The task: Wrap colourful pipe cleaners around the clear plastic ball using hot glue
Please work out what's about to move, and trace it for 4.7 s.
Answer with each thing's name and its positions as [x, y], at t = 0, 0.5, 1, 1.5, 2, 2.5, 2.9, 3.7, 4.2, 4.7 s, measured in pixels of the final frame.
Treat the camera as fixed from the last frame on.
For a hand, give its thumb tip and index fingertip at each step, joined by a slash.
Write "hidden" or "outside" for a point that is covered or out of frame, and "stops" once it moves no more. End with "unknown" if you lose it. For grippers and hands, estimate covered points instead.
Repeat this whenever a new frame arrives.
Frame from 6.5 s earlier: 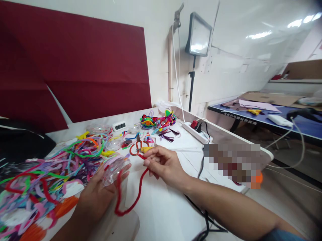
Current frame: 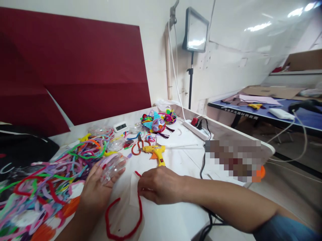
clear plastic ball with pipe cleaner spiral: [112, 168] [107, 166] [110, 175] [114, 184] [118, 186] [122, 188] [122, 187] [116, 182] [113, 179] [110, 176]
yellow hot glue gun: [156, 153] [156, 153] [156, 153] [156, 153] [156, 153] [156, 153] [157, 154] [158, 150] [153, 137] [151, 159]
left hand: [107, 163]/[109, 159] [102, 163]/[102, 156] unknown
right hand: [138, 197]/[142, 195] [141, 195]/[146, 197] [141, 200]/[146, 203] [148, 175]/[150, 178] [168, 155]/[166, 159] [166, 154]/[164, 153] [159, 158]/[165, 159] [160, 152]/[163, 156] [157, 145]/[163, 147] [143, 172]/[145, 169]

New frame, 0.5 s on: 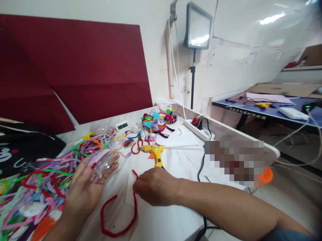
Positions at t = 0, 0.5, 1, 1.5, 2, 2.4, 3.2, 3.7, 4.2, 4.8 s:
clear plastic ball with pipe cleaner spiral: [103, 165] [105, 173] [109, 183] [112, 185] [117, 186] [116, 186] [111, 180] [108, 177] [106, 174] [102, 174]
yellow hot glue gun: [155, 152] [155, 152] [155, 152] [155, 152] [155, 152] [155, 153] [155, 150] [148, 137] [144, 159] [141, 171]
right hand: [136, 193]/[142, 196] [136, 199]/[141, 202] [143, 174]/[145, 177] [165, 155]/[163, 159] [163, 154]/[163, 153] [157, 157]/[163, 158] [158, 152]/[161, 155] [152, 145]/[159, 147] [135, 172]/[139, 169] [135, 183]/[137, 182]

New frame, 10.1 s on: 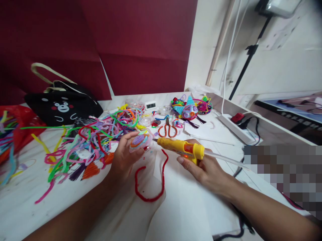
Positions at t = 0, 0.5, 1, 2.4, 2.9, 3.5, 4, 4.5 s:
yellow hot glue gun: [183, 148] [183, 149] [183, 150] [183, 152] [184, 147] [188, 139] [181, 146] [176, 144]
left hand: [144, 148]/[138, 134] [145, 146]/[138, 134] [145, 146]/[138, 134] [145, 145]/[138, 134] [143, 146]/[138, 134] [138, 142]/[132, 131] [135, 140]/[131, 130] [140, 142]/[134, 132]
right hand: [177, 158]/[177, 155] [177, 159]/[178, 158] [177, 160]/[178, 160] [176, 163]/[179, 163] [177, 157]/[178, 156] [176, 149]/[183, 152] [181, 147]/[183, 148] [156, 157]/[168, 164]

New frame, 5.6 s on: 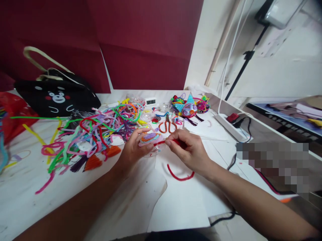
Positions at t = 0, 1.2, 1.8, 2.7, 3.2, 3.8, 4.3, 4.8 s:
clear plastic ball with pipe cleaner spiral: [150, 142] [152, 143] [149, 144] [150, 146] [151, 146] [152, 146] stops
red pipe cleaner: [185, 179] [174, 171] [173, 174] [177, 145] [175, 146] [177, 146] stops
left hand: [155, 142]/[150, 131] [159, 146]/[154, 135] [157, 148]/[149, 134] [156, 153]/[148, 133] [154, 152]/[148, 132] [154, 155]/[150, 130] stops
right hand: [166, 141]/[167, 147] [163, 145]/[166, 151] [159, 151]/[162, 153] [158, 150]/[170, 154] [159, 154]/[167, 153] stops

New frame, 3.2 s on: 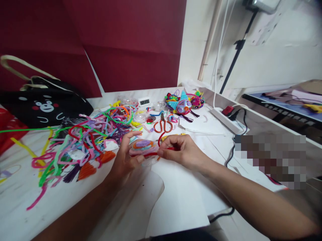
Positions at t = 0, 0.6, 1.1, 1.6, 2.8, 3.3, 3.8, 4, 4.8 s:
red pipe cleaner: [167, 147] [169, 147] [169, 148] [169, 149] [164, 154] [165, 154] [165, 154] [164, 154] [168, 158]
left hand: [146, 155]/[140, 134] [146, 158]/[143, 132] [146, 161]/[145, 133] [145, 160]/[144, 132] [148, 149]/[140, 133] [146, 148]/[146, 137] [148, 149]/[146, 137] [148, 149]/[145, 136] [145, 153]/[144, 128]
right hand: [149, 159]/[160, 155] [150, 157]/[161, 157] [150, 159]/[164, 158] [151, 158]/[162, 157] [151, 147]/[157, 154] [151, 147]/[159, 152] [150, 149]/[157, 153] [149, 151]/[157, 152] [152, 154]/[157, 151]

